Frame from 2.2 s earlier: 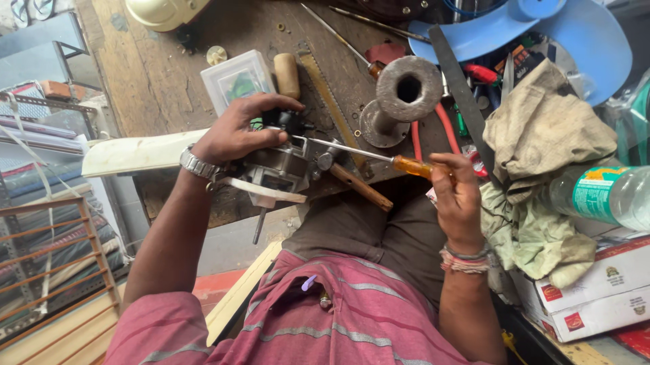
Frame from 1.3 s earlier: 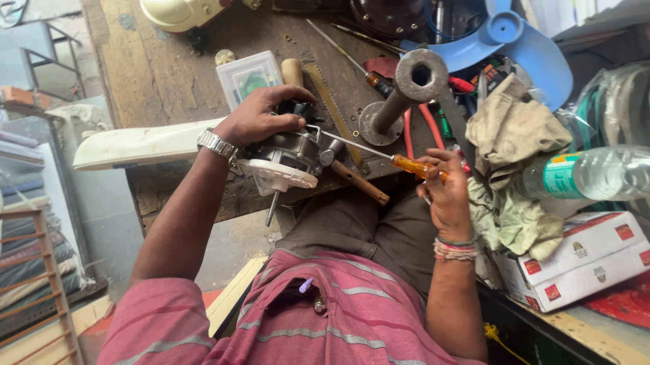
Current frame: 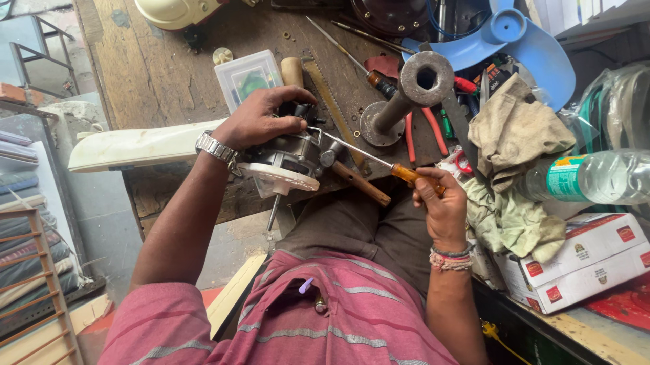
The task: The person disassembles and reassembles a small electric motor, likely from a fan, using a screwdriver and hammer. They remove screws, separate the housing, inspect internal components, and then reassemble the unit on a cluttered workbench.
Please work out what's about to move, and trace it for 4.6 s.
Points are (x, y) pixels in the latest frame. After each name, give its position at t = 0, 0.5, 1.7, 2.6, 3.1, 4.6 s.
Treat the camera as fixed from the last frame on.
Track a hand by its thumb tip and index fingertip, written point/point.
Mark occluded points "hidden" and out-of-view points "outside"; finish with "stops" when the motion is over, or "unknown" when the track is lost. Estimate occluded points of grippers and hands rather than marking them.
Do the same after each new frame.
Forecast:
amber-handled screwdriver: (390, 166) (365, 147) (321, 102) stops
black plastic gearbox cover: (305, 112) (309, 113) (311, 114) (314, 114) (319, 115) (330, 117)
left hand: (303, 125)/(313, 101) (304, 125)/(315, 102) (305, 126)/(311, 97) (305, 128)/(313, 88) (307, 127)/(314, 89) (310, 126)/(322, 87)
right hand: (420, 179)/(419, 170) (381, 177)/(380, 166) (318, 112)/(318, 104) (322, 108)/(322, 103) (328, 117)/(328, 112) (340, 114)/(339, 108)

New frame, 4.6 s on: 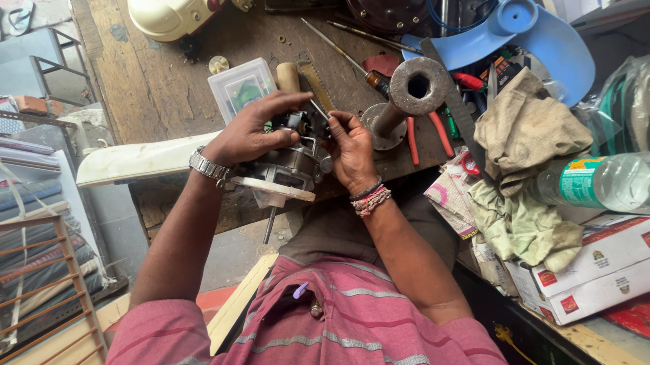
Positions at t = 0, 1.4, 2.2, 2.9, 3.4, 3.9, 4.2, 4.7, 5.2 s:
fan motor with cream stand arm: (282, 165) (285, 161) (287, 165) (278, 165) (258, 162) (255, 139) (258, 129) (262, 149) (262, 147)
black plastic gearbox cover: (320, 126) hidden (347, 87) stops
small cream plastic gear: hidden (306, 123) hidden hidden hidden (288, 161) hidden hidden hidden
thin black gearbox pin: hidden (317, 125) (318, 130) (315, 138) hidden hidden hidden (313, 167) (308, 165)
left hand: (297, 139)/(309, 96) (287, 125)/(289, 79) (284, 122)/(283, 85) (216, 135)/(217, 138) (211, 107)/(210, 123) (222, 90)/(219, 97) stops
right hand: (334, 120)/(332, 113) (333, 72)/(332, 67) (322, 163)/(320, 151) (296, 209)/(308, 157) (288, 212)/(299, 168) (301, 202)/(292, 171) (320, 176)/(326, 143) (312, 172)/(315, 146) (308, 172)/(310, 159)

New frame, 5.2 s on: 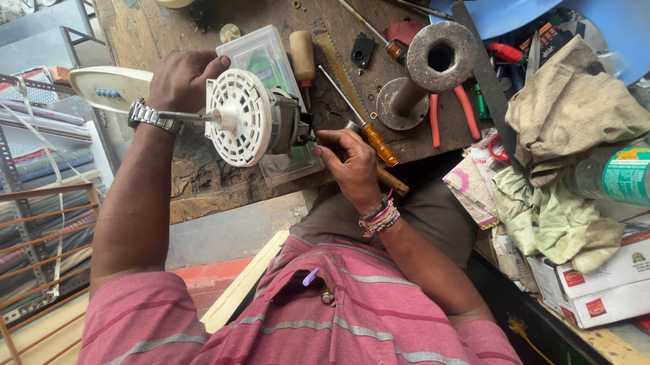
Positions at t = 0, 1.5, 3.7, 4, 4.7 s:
fan motor with cream stand arm: (269, 120) (266, 117) hidden hidden (257, 111)
right hand: (317, 149)/(320, 134) (328, 148)/(331, 138) (402, 210)/(409, 206) (402, 211)/(404, 204) (403, 249)/(399, 242)

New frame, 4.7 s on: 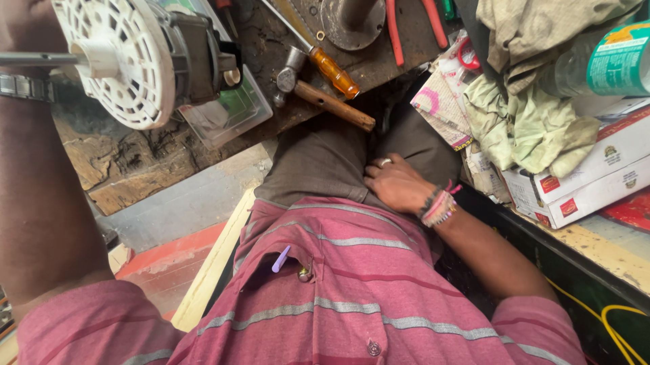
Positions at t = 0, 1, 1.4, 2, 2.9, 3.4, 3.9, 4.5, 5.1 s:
fan motor with cream stand arm: (171, 59) (183, 69) (191, 104) (201, 93) (205, 87) (202, 89) (202, 93) stops
wooden-handled hammer: (326, 102) (326, 102) (326, 102) (292, 108) (407, 72) (425, 57) stops
small cream plastic gear: (232, 76) (228, 89) (230, 76) (222, 51) (229, 43) (222, 45) (216, 42) hidden hidden
left hand: (76, 0)/(70, 15) (82, 2)/(83, 20) (80, 29)/(85, 48) (76, 49)/(86, 55) (79, 46)/(90, 48) (76, 46)/(87, 52) (75, 48)/(86, 51) (76, 50)/(90, 52) (78, 48)/(92, 54)
right hand: (375, 191)/(370, 185) (338, 152)/(345, 148) (274, 165)/(271, 125) (307, 129)/(307, 96) (412, 96)/(419, 70) (268, 65)/(270, 49) (237, 52)/(241, 46) (239, 58)/(240, 51) (237, 52)/(239, 45)

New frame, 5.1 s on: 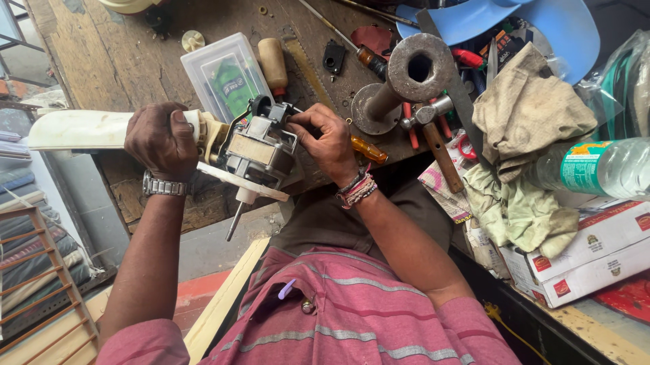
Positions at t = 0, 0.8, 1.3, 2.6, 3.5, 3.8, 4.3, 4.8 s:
fan motor with cream stand arm: (257, 153) (257, 151) (258, 152) (259, 148) (263, 158) (297, 158) (411, 179) hidden
amber-handled screwdriver: (356, 143) (356, 143) (356, 143) (455, 104) stops
left hand: (175, 112)/(180, 116) (177, 114)/(182, 118) (177, 116)/(184, 118) (175, 112)/(181, 113) (208, 174)/(191, 140) (259, 203)/(225, 175) (341, 224)/(303, 165) (404, 153)/outside
right hand: (289, 127)/(291, 122) (330, 119)/(334, 113) (368, 177)/(372, 173) (453, 143)/(461, 132) (280, 205)/(303, 150) (312, 187)/(327, 137) (412, 321)/(527, 149) unknown

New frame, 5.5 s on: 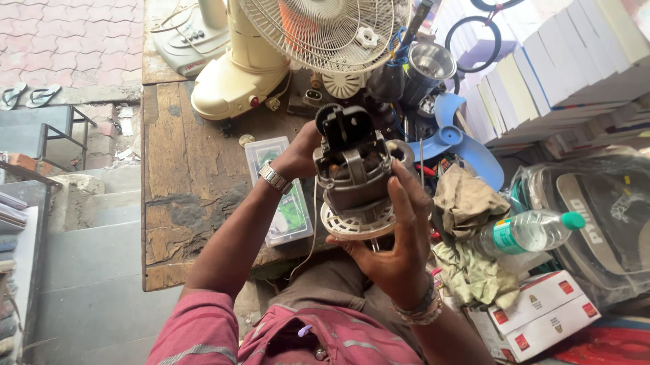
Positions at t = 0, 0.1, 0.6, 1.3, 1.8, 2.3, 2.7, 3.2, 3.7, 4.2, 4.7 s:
fan motor with cream stand arm: (355, 180) (356, 181) (362, 191) (383, 186) (401, 182) (410, 139) (409, 109) (400, 106) (383, 147) (332, 188) (313, 188)
left hand: (346, 166)/(351, 127) (347, 168)/(353, 128) (351, 176)/(359, 129) (362, 170)/(379, 118) (372, 175)/(384, 128) (374, 148)/(385, 97) (375, 128)/(385, 70) (364, 97)/(361, 62) (368, 115)/(383, 88) (289, 177)/(305, 137) (269, 176)/(278, 153)
right hand: (329, 239)/(396, 180) (327, 241)/(395, 188) (329, 248)/(405, 204) (350, 247)/(436, 204) (367, 242)/(458, 202) (382, 203)/(481, 146) (384, 168)/(474, 100) (373, 162)/(473, 98) (367, 217)/(474, 162) (335, 221)/(363, 179) (318, 217)/(331, 178)

